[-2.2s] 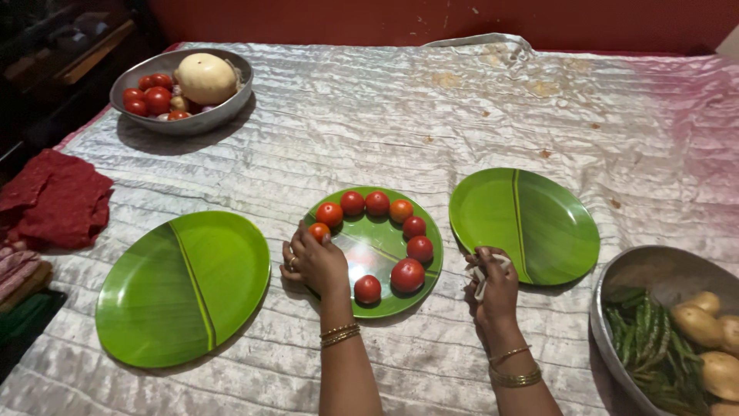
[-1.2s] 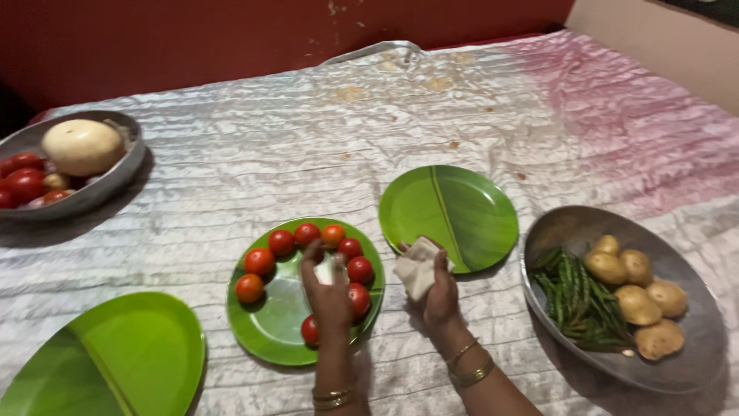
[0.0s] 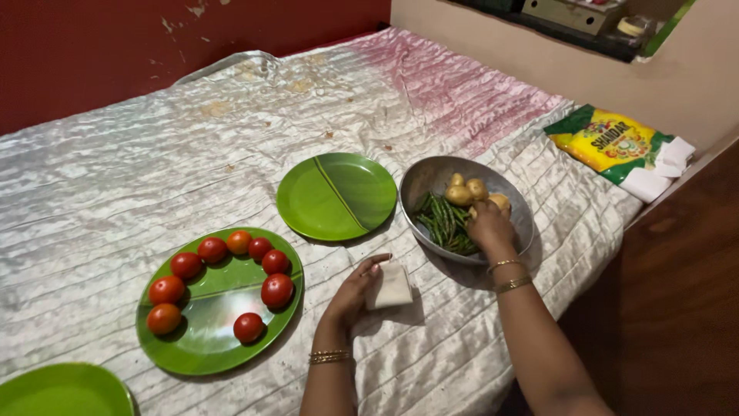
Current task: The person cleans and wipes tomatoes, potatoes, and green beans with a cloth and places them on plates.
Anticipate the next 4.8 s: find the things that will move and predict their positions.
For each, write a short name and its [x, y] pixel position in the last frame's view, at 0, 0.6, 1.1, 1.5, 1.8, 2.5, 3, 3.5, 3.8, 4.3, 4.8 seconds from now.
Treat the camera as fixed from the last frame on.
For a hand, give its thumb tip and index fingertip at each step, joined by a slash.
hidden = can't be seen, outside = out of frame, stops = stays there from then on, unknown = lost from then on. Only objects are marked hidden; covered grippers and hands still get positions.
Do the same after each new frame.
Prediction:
small white cloth: [390, 285] [357, 335] [344, 330] [348, 332] [351, 333] [358, 335] [368, 357] [379, 379] [377, 351] [363, 357] [373, 392]
potato: [478, 211] [471, 218] [349, 342] [371, 355] [370, 347] [367, 327] [389, 400] [373, 357] [379, 369] stops
left hand: [377, 263]/[389, 256] [329, 335]/[336, 312] [365, 340]/[339, 319] [365, 357]/[366, 332] [385, 379]/[383, 352] [360, 326]/[357, 304] [380, 399]/[373, 367] [355, 358]/[352, 332] [365, 365]/[358, 338] [367, 367]/[353, 339] [350, 367]/[352, 341]
right hand: [470, 221]/[475, 204] [458, 235]/[485, 200] [372, 375]/[358, 333] [384, 385]/[379, 334] [386, 390]/[386, 344] [369, 354]/[371, 309] outside/[391, 384] [382, 393]/[381, 340] [386, 397]/[383, 346] [392, 400]/[378, 362] [381, 405]/[378, 356]

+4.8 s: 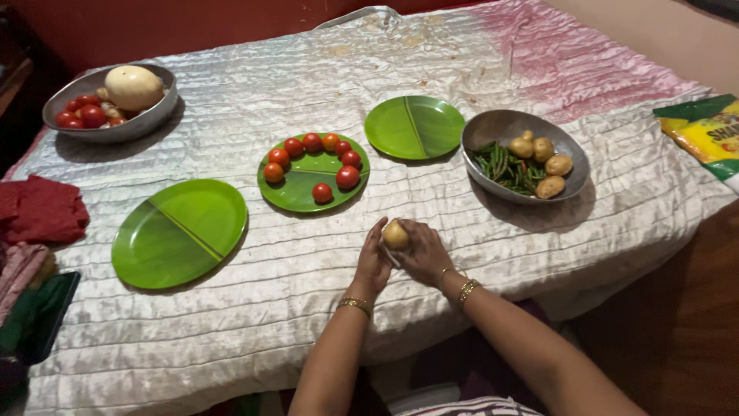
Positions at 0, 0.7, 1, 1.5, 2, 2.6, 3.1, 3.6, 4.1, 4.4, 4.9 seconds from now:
small white cloth: [390, 253] [386, 243] [383, 237] [386, 242] [381, 240] [383, 244] [406, 247] [380, 226] [377, 227] [364, 222] [372, 224]
potato: [395, 236] [397, 233] [398, 227] [400, 235] [403, 228] [390, 237] [393, 231] [396, 226] [398, 220] [383, 223] [386, 233]
left hand: [378, 226]/[386, 217] [383, 232]/[381, 218] [378, 227]/[377, 213] [379, 248]/[378, 235] [377, 321]/[355, 289] [394, 316]/[352, 280] [423, 261]/[406, 249] [367, 209]/[377, 203] [356, 229]/[378, 222] [366, 222]/[381, 215] [369, 220]/[386, 217]
right hand: [391, 253]/[399, 219] [395, 249]/[407, 225] [395, 246]/[406, 224] [397, 253]/[403, 218] [404, 246]/[405, 216] [378, 272]/[378, 243] [405, 254]/[406, 232] [381, 226]/[376, 209] [400, 231]/[399, 204] [391, 239]/[392, 202] [386, 249]/[387, 208]

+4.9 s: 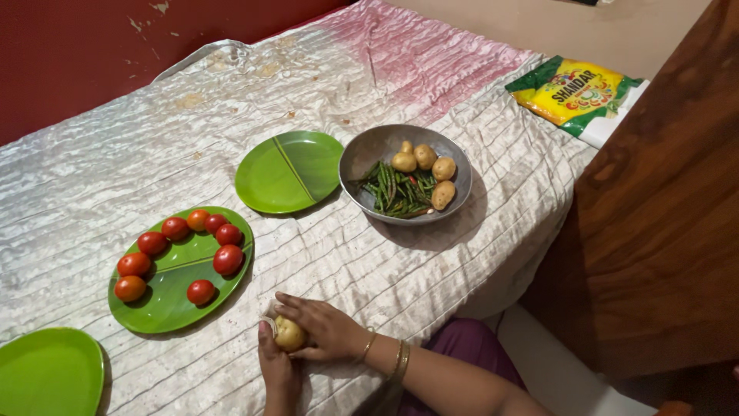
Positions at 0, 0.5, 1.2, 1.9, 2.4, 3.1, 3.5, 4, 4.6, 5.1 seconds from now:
small white cloth: [268, 325] [281, 329] [267, 324] [295, 312] [298, 314] [308, 316] [309, 315] [308, 319] [308, 317] [314, 319]
potato: [288, 333] [298, 334] [287, 341] [299, 328] [302, 323] [317, 304] stops
left hand: [261, 325]/[285, 306] [268, 323]/[286, 317] [274, 326]/[296, 311] [275, 322]/[304, 310] [285, 316]/[304, 309] [289, 323]/[288, 318] [268, 325]/[267, 318] [295, 327]/[297, 321] [247, 341]/[247, 334] [317, 358]/[316, 364]
right hand: [292, 357]/[276, 306] [301, 356]/[278, 317] [296, 357]/[283, 304] [293, 354]/[287, 306] [291, 338]/[295, 307] [307, 312]/[312, 297] [308, 307]/[311, 294] [306, 311]/[310, 296] [307, 311]/[310, 296] [317, 302]/[315, 290]

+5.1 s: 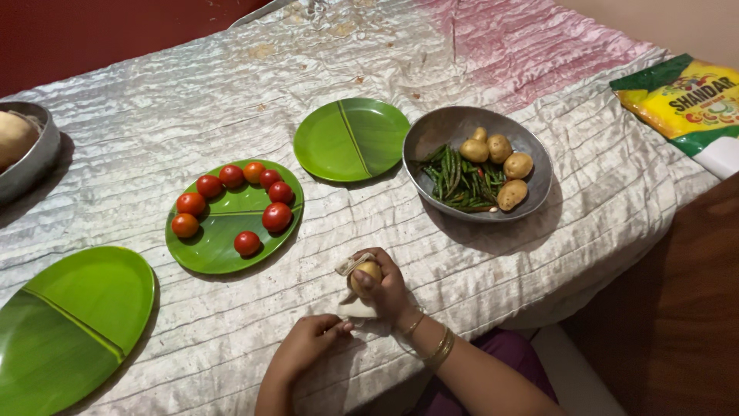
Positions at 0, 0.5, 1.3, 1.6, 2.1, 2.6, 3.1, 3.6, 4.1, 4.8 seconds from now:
small white cloth: [351, 289] [351, 278] [345, 287] [342, 286] [374, 260] [499, 165] [510, 190] [522, 218] hidden hidden
potato: [365, 277] [367, 274] [368, 275] [366, 276] [392, 252] [486, 171] [513, 189] stops
metal bowl of potatoes and beans: [477, 164] [477, 164] [477, 164] [477, 164] [477, 164] [477, 164] [481, 172] [498, 188] [504, 194] [504, 194]
left hand: [347, 327]/[344, 332] [305, 287]/[320, 293] [320, 281]/[326, 294] [322, 284]/[324, 300] [340, 294]/[333, 278] [332, 291]/[333, 282] [330, 294]/[334, 286] [329, 295]/[334, 288] [325, 296]/[331, 291] [327, 322]/[333, 313]
right hand: [358, 274]/[357, 262] [356, 272]/[358, 261] [353, 277]/[356, 262] [349, 279]/[352, 263] [402, 230]/[389, 229] [482, 160]/[512, 146] [460, 225]/[471, 219] [502, 229]/[514, 222] [447, 214]/[459, 207] [485, 194]/[487, 185]

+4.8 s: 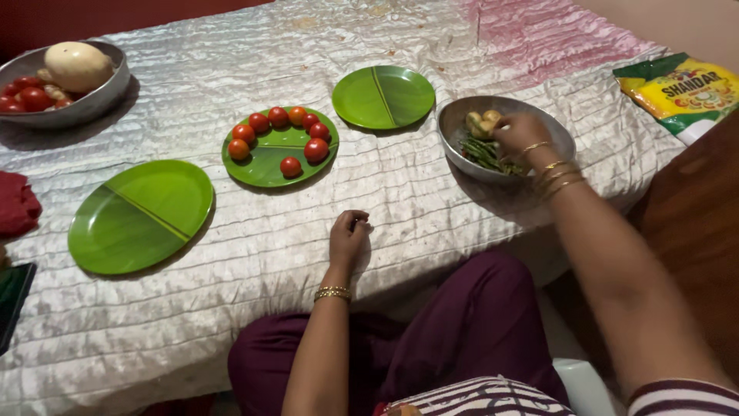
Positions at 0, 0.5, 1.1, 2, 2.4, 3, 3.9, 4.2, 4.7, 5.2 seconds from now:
small white cloth: hidden [431, 169] [406, 206] [365, 221] [365, 215] [361, 211] [361, 214] [363, 211] [385, 195] [383, 190]
green bean: hidden hidden [365, 220] [366, 208] [375, 199] [374, 196] [376, 198] [377, 194] [371, 211] [364, 189]
left hand: [362, 223]/[366, 218] [355, 223]/[357, 221] [345, 210]/[354, 217] [354, 210]/[354, 209] [363, 218]/[361, 208] [354, 224]/[358, 209] [357, 231]/[358, 209] [364, 222]/[362, 206] [369, 220]/[365, 214] [356, 210]/[354, 199]
right hand: [494, 133]/[496, 129] [418, 149]/[415, 148] [409, 180]/[399, 184] [373, 221]/[364, 202] [374, 212]/[366, 201] [365, 205]/[358, 197] [371, 212]/[364, 198] [368, 207]/[363, 196] [391, 193]/[389, 189] [390, 183]/[384, 178]

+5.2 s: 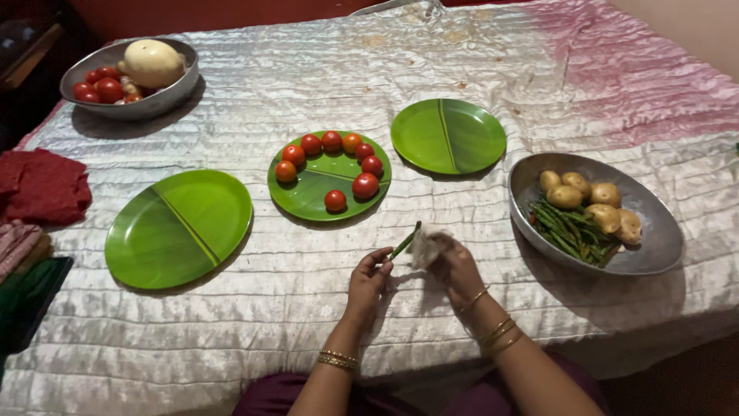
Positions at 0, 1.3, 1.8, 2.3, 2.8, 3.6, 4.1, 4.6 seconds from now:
small white cloth: [426, 247] [410, 268] [411, 265] [413, 265] [412, 265] [423, 258] [402, 265] [409, 285]
green bean: [404, 243] [426, 238] [426, 237] [426, 236] [423, 236] [444, 232] [414, 247] [383, 262]
green plate with tomatoes: [329, 176] [326, 182] [322, 160] stops
empty green leaf-pattern plate: [179, 229] [179, 229] [179, 229] [179, 229] [197, 247] [292, 296] stops
left hand: [392, 265]/[392, 251] [338, 223]/[348, 227] [336, 194]/[347, 203] [336, 240]/[328, 223] [281, 251]/[258, 250] [426, 288]/[405, 259] [407, 270]/[405, 269] [399, 268]/[404, 270]
right hand: [436, 242]/[429, 233] [416, 266]/[402, 256] [417, 263]/[406, 254] [418, 263]/[407, 255] [419, 264]/[406, 254] [436, 255]/[425, 250] [421, 274]/[413, 265] [442, 300]/[436, 265]

